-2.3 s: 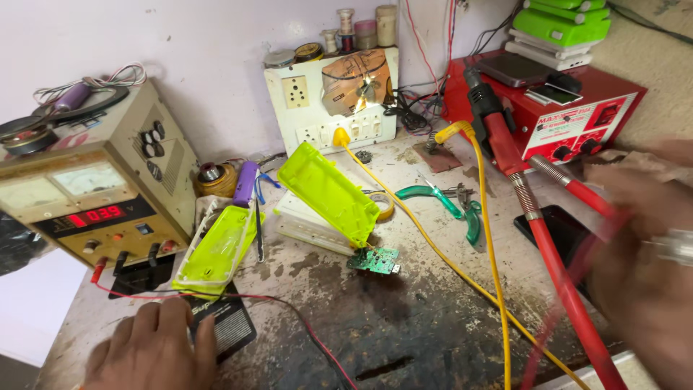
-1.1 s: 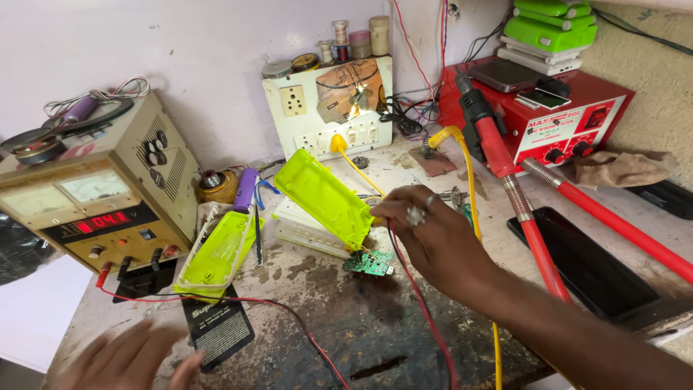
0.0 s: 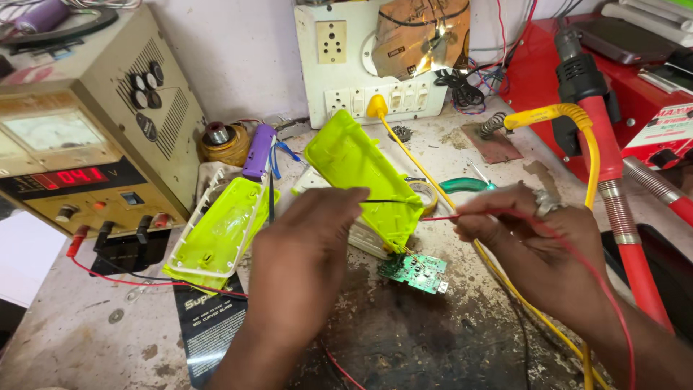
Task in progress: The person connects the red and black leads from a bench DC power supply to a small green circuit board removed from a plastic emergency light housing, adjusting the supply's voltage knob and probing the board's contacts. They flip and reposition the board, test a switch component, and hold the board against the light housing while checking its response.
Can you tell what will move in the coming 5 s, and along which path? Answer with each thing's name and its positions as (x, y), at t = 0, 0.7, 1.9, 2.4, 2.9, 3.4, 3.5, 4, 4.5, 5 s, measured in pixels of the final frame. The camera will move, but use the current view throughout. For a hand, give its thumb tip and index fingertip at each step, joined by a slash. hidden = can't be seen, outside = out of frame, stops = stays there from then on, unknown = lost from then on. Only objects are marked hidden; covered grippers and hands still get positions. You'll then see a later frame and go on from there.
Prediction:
small green circuit board: (415, 271) (428, 272) (424, 275) (428, 278) (423, 274) (424, 268) (426, 266) (431, 254) (436, 243) (436, 244)
white LED light panel: (309, 183) (309, 183) (309, 183) (309, 183) (309, 183) (309, 183) (309, 183) (322, 210) (322, 212) (325, 215)
red power supply lead: (590, 271) (509, 309) (539, 311) (532, 308) (519, 311) (512, 320) (515, 319) (521, 312) (527, 307) (529, 309)
black power supply lead: (384, 202) (366, 256) (387, 317) (384, 328) (390, 325) (393, 320) (393, 320) (407, 323) (410, 334) (432, 331)
left hand: (350, 209)/(358, 180) (396, 263)/(398, 259) (406, 268)/(409, 257) (417, 269)/(419, 255) (410, 264)/(406, 249) (390, 263)/(385, 257) (390, 264)/(386, 258) (404, 272)/(400, 267) (407, 267)/(409, 256) (400, 288)/(407, 276)
right hand: (472, 226)/(465, 221) (440, 310)/(469, 282) (458, 272)/(451, 240) (452, 282)/(449, 256) (447, 282)/(453, 255) (437, 305)/(438, 240) (442, 304)/(442, 238) (449, 285)/(445, 220) (459, 267)/(453, 220) (459, 267)/(455, 225)

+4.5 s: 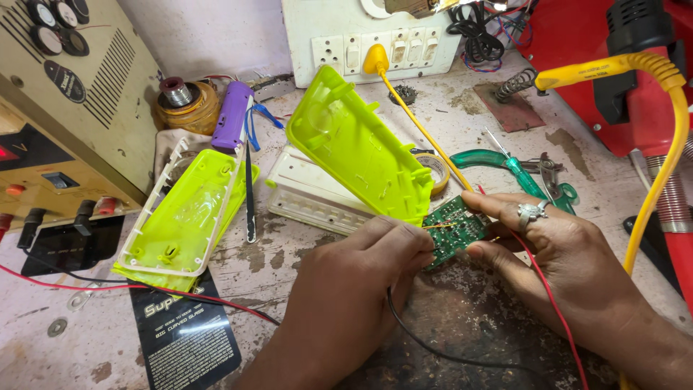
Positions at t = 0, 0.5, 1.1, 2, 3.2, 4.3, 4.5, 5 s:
red power supply lead: (554, 305) (555, 308) (559, 312) (559, 307) (589, 302) (571, 293) stops
black power supply lead: (422, 344) (447, 337) (445, 345) (465, 342) (487, 336) (450, 328) (432, 346) (424, 335)
left hand: (420, 263)/(422, 249) (408, 283)/(417, 270) (411, 280)/(425, 261) (419, 293)/(430, 273) (423, 294)/(422, 291) (403, 286)/(409, 280) (406, 275)/(411, 272) (404, 256)/(407, 248)
right hand: (474, 255)/(470, 201) (474, 256)/(471, 206) (474, 257)/(470, 204) (474, 264)/(466, 192) (515, 220)/(491, 198) (478, 246)/(485, 222) (477, 248)/(483, 224) (474, 252)/(476, 227)

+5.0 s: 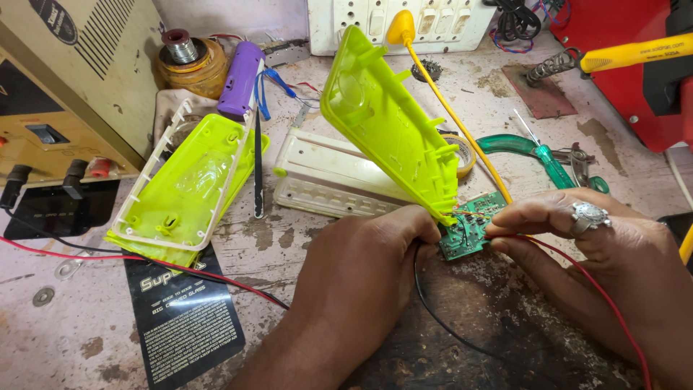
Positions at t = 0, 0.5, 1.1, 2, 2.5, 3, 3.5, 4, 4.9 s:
white LED light panel: (338, 180) (337, 182) (339, 183) (340, 186) (342, 186) (345, 185) (347, 188) stops
red power supply lead: (606, 297) (606, 297) (598, 299) (598, 300) (594, 298) (596, 299) (597, 308) stops
black power supply lead: (444, 327) (444, 326) (444, 328) (445, 330) (447, 331) (453, 331) (452, 333) (453, 333) (458, 330)
left hand: (426, 243)/(430, 235) (429, 240)/(434, 234) (436, 244)/(436, 236) (441, 243)/(438, 236) (443, 247)/(439, 238) (443, 253)/(440, 243) (442, 252)/(441, 245) stops

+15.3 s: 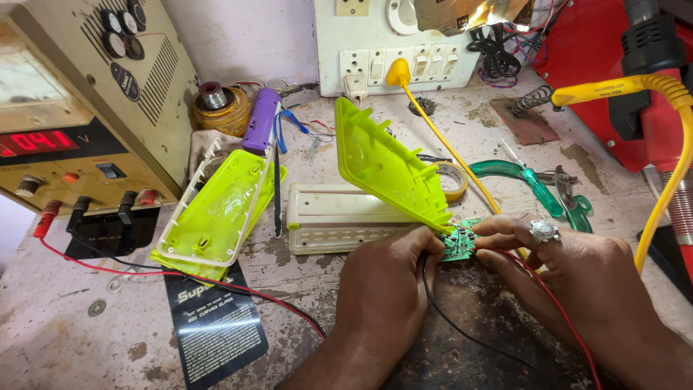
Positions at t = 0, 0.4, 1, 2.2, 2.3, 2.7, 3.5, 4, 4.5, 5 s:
small green circuit board: (460, 241) (461, 241) (459, 240) (473, 235) (472, 235) (470, 236) (446, 217) (453, 213) (450, 217) (449, 217)
lime green light housing cover: (391, 163) (391, 163) (391, 162) (386, 164) (384, 164) (382, 162) (371, 164) stops
red power supply lead: (563, 316) (565, 317) (563, 315) (596, 308) (591, 312) (570, 310) (577, 319) (562, 318) (549, 332) (551, 332)
black power supply lead: (456, 330) (456, 331) (455, 329) (460, 330) (460, 328) (456, 342) (450, 337) (448, 341) (442, 345) (439, 344)
left hand: (440, 254)/(436, 248) (441, 253)/(435, 248) (439, 254)/(435, 249) (441, 253)/(435, 248) (443, 252)/(436, 249) (434, 230)/(422, 260) (431, 231)/(435, 263) (446, 245)/(448, 265) (448, 251)/(446, 270) (446, 245)/(446, 266)
right hand: (479, 257)/(485, 226) (478, 255)/(486, 227) (477, 257)/(482, 229) (524, 235)/(514, 212) (512, 253)/(504, 220) (491, 264)/(487, 207) (485, 249)/(482, 197) (471, 265)/(479, 203) (466, 277)/(475, 227) (461, 278)/(474, 220)

